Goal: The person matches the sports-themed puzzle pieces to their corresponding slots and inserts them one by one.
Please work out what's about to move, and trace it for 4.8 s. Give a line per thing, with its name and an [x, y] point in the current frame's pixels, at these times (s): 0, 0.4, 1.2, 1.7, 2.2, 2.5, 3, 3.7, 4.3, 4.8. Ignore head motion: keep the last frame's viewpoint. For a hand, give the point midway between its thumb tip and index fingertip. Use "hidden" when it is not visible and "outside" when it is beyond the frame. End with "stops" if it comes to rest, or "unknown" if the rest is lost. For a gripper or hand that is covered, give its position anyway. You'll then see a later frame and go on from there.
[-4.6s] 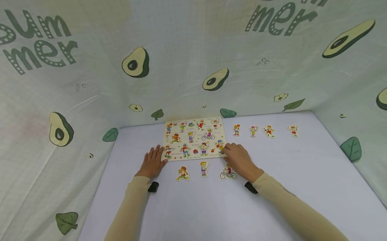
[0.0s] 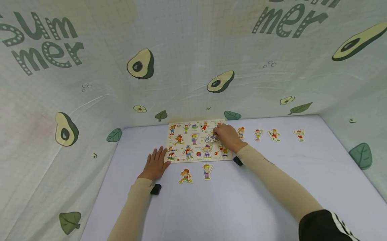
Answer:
right hand: [216, 137] [213, 137] [211, 137] [210, 138] [211, 137] [213, 139] [214, 151] [211, 168] [210, 172] [208, 174]

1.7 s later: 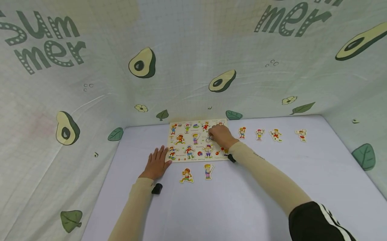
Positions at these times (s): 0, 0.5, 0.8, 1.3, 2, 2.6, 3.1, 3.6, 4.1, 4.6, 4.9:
blond child in purple puzzle piece: [209, 171] [209, 171] [209, 171] [209, 171] [209, 171] [209, 171] [209, 171] [208, 172] [208, 172] [206, 160] [205, 153]
right hand: [212, 138] [212, 137] [214, 139] [215, 151] [212, 167] [211, 172] [210, 174] [209, 173] [208, 172] [207, 161] [206, 153]

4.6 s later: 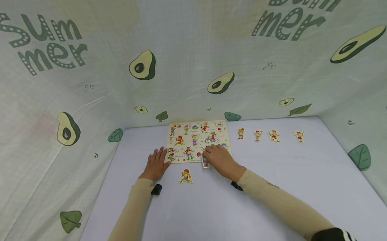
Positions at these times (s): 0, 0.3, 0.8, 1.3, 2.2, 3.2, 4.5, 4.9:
blond child in purple puzzle piece: [205, 161] [204, 153] [202, 144] [199, 140] [196, 139] stops
right hand: [206, 161] [205, 154] [203, 145] [199, 140] [196, 139] stops

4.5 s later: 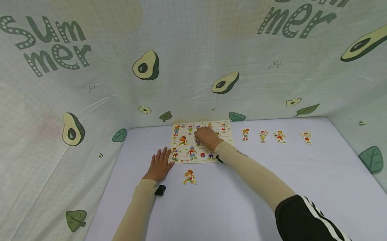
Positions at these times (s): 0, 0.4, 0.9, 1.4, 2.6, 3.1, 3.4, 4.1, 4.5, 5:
running child puzzle piece: [190, 177] [190, 177] [190, 177] [190, 177] [190, 177] [188, 179] [187, 171] [187, 157] [185, 152] [184, 146]
right hand: [198, 141] [197, 140] [198, 152] [195, 168] [189, 178] [188, 178] [188, 171] [187, 157] [185, 153] [184, 147]

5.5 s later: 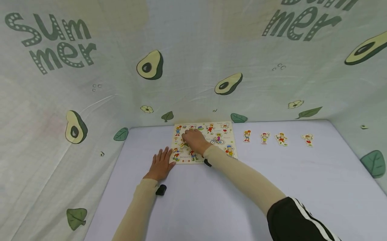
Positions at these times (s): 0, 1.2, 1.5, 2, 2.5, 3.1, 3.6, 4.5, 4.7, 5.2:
right hand: [186, 143] [183, 141] [183, 141] [183, 141] [196, 137] [221, 136] [238, 136] [247, 138] [249, 138] [250, 137]

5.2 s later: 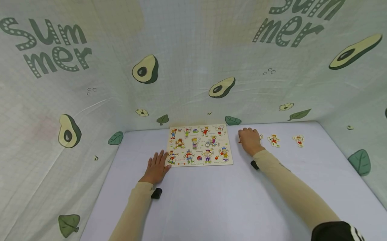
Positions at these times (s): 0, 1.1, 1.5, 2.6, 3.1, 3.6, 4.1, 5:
child in red and blue puzzle piece: [241, 139] [225, 133] [211, 133] [187, 135] [184, 134] [177, 134] [173, 133] [171, 134]
right hand: [244, 139] [227, 134] [213, 135] [188, 136] [183, 136] [178, 135] [174, 134] [172, 132]

